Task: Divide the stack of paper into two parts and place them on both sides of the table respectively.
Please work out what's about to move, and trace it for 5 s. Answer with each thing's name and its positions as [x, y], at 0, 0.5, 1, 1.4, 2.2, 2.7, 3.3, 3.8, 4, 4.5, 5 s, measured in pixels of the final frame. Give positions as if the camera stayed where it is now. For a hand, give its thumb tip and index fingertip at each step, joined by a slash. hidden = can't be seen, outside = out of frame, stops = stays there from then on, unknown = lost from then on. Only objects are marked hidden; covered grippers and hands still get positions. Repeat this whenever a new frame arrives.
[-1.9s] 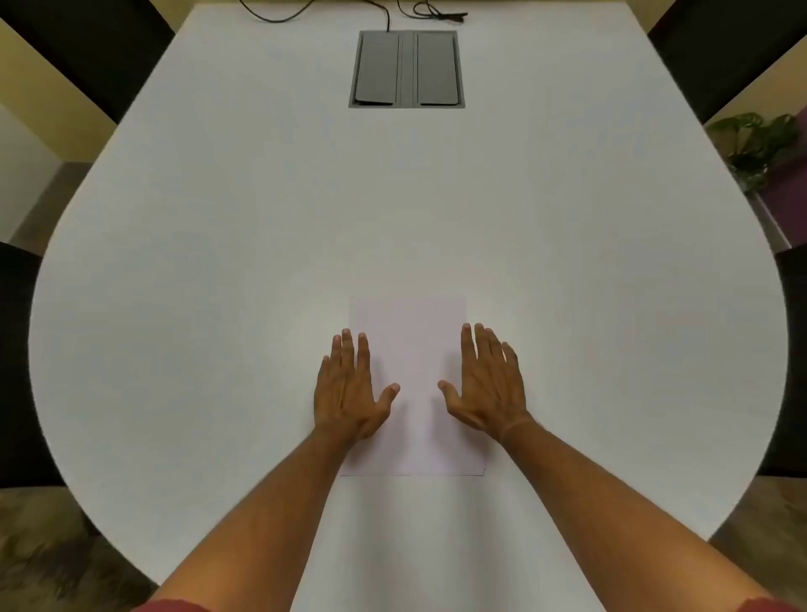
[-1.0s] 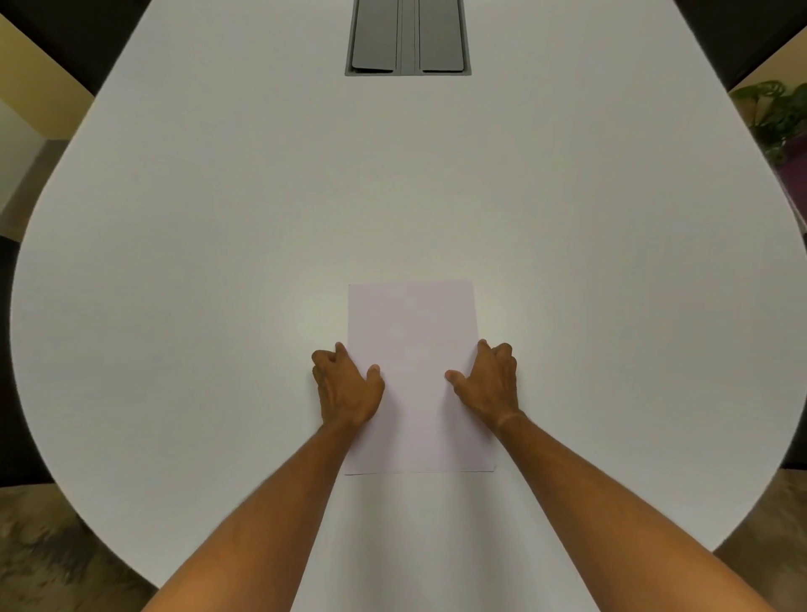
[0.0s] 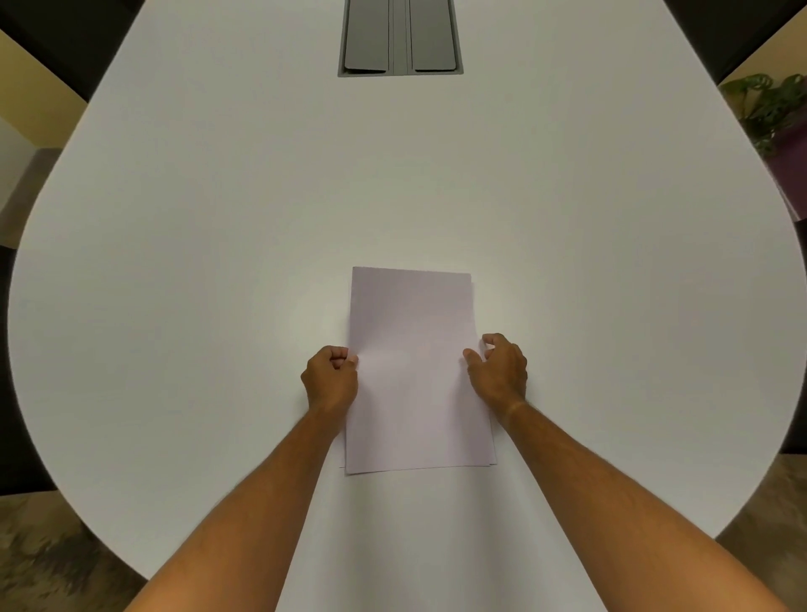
white paper sheet: [415, 368] [413, 367] [422, 369] [476, 384] [735, 445] [714, 356] [684, 290] [661, 265] [648, 263] [635, 263] [630, 264]
left hand: [349, 358]/[348, 355] [344, 355]/[345, 356] [351, 344]/[348, 344] [399, 348]/[394, 348] [601, 408]/[611, 418] [606, 345]/[613, 350] [604, 297]/[606, 298] [613, 291]/[613, 293] [606, 289]/[605, 292] [596, 294]/[599, 297] [595, 294]/[594, 303]
right hand: [467, 348]/[485, 338] [475, 342]/[478, 342] [488, 350]/[497, 347] [555, 369]/[559, 367] outside [790, 307]/[786, 305] [728, 239]/[725, 240] [662, 206]/[660, 205] [642, 207]/[646, 204] [627, 214]/[632, 212] [626, 214]/[625, 213]

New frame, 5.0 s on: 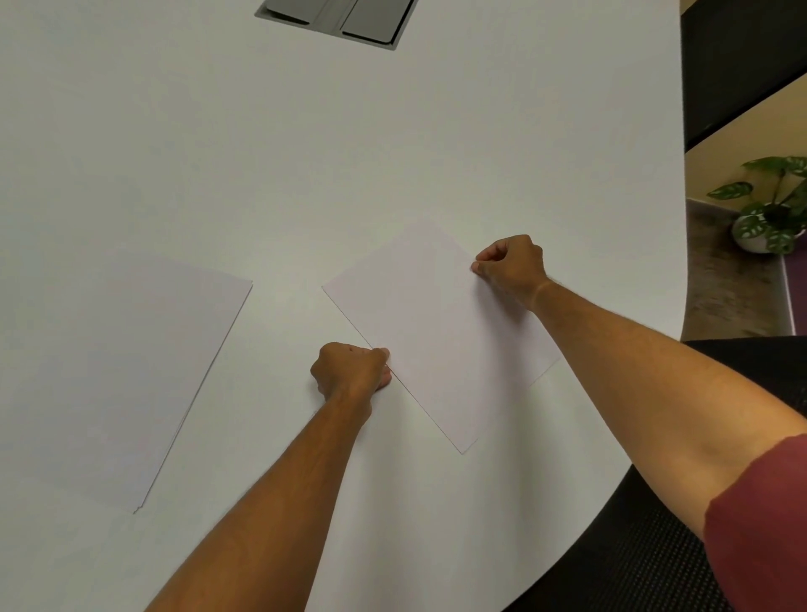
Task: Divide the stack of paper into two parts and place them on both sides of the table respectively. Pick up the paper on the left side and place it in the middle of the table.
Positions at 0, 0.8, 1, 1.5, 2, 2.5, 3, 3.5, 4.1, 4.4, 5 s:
left hand: [385, 351]/[378, 361] [382, 312]/[361, 294] [388, 309]/[355, 253] [343, 328]/[308, 239] [246, 395]/[187, 285] outside outside outside [32, 370]/[14, 296] [49, 346]/[35, 300] [62, 337]/[61, 311]
right hand: [475, 267]/[476, 265] [465, 271]/[481, 240] [447, 283]/[482, 234] [387, 334]/[448, 263] [281, 411]/[350, 322] [8, 592]/[89, 473] outside outside/[38, 354] [105, 385]/[174, 332] [140, 383]/[205, 359] [159, 383]/[205, 377]

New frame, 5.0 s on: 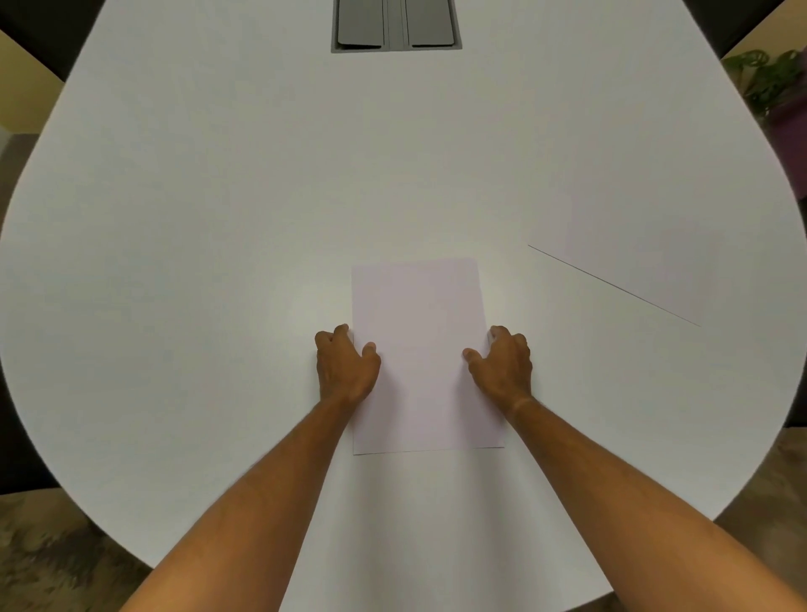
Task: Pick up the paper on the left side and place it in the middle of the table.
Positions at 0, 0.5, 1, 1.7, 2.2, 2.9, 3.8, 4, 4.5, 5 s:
white paper sheet: [421, 353] [418, 356] [414, 356] [414, 352] [391, 349] [334, 423] [139, 448] [126, 424] [154, 351] [156, 313]
left hand: [370, 343]/[344, 329] [361, 345]/[346, 335] [357, 344]/[342, 332] [345, 338]/[343, 342] [316, 329]/[312, 331] [232, 405]/[224, 404] [10, 428]/[1, 427] [5, 396]/[0, 394] [55, 315]/[49, 316] [78, 266]/[79, 263]
right hand: [467, 349]/[489, 337] [477, 342]/[487, 333] [474, 341]/[479, 339] [476, 337]/[479, 333] [457, 346]/[465, 341] [415, 432]/[423, 428] [193, 468]/[205, 459] [167, 445]/[182, 435] [188, 357]/[199, 353] [179, 324]/[194, 323]

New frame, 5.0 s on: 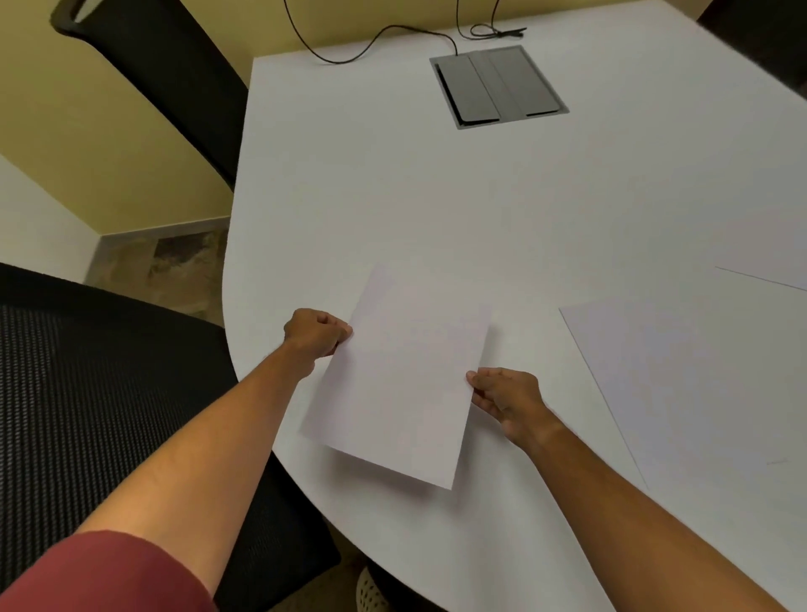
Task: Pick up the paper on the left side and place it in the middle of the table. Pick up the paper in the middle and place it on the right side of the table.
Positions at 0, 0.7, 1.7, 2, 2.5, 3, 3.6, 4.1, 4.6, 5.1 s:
white paper sheet: [406, 374] [387, 359] [393, 342] stops
left hand: [345, 337]/[345, 334] [343, 313]/[345, 312] [357, 297]/[363, 296] [361, 298]/[363, 295] [366, 291]/[358, 290] [386, 313]/[368, 272] [423, 357]/[401, 285] [499, 395]/[473, 298] [754, 523]/[719, 395] outside
right hand: [466, 378]/[471, 375] [423, 386]/[429, 387] [424, 371]/[428, 374] [423, 368]/[429, 373] [435, 367]/[436, 379] [434, 342]/[462, 331] [436, 363]/[492, 311] [516, 401]/[598, 338] [787, 535]/outside outside

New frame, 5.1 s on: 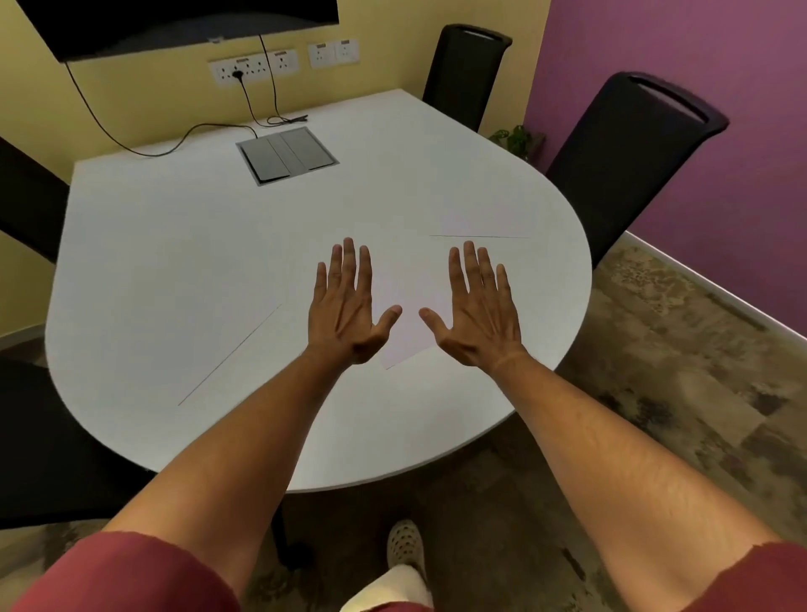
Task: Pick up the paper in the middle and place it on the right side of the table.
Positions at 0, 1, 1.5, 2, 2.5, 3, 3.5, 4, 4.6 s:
white paper sheet: [406, 307] [406, 307] [406, 307] [406, 307] [406, 307] [396, 303] [397, 299] [395, 295] [403, 271]
left hand: [397, 301]/[359, 246] [403, 279]/[366, 250] [396, 290]/[356, 269] [388, 301]/[347, 294] [372, 303]/[351, 311] [359, 306]/[346, 309] [359, 302]/[357, 306] [359, 304]/[357, 304] [361, 283]/[361, 280]
right hand: [425, 307]/[459, 249] [428, 264]/[436, 222] [415, 272]/[414, 235] [412, 286]/[415, 255] [411, 295]/[420, 279] [412, 295]/[420, 275] [412, 293]/[419, 272] [421, 271]/[422, 274] [432, 254]/[433, 250]

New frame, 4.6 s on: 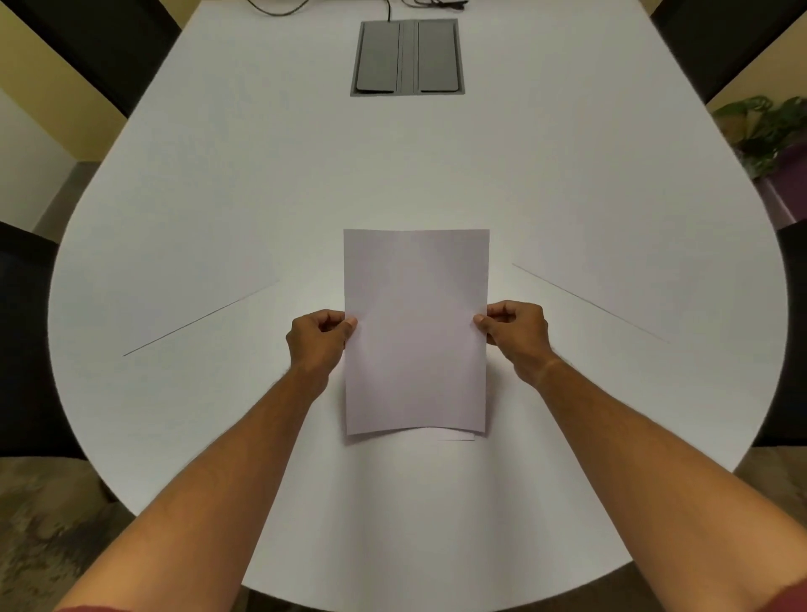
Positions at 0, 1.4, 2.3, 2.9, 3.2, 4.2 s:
white paper sheet: [416, 329] outside hidden hidden outside outside
left hand: [352, 320]/[349, 319] [730, 278]/[711, 286] unknown
right hand: [476, 319]/[479, 316] outside unknown

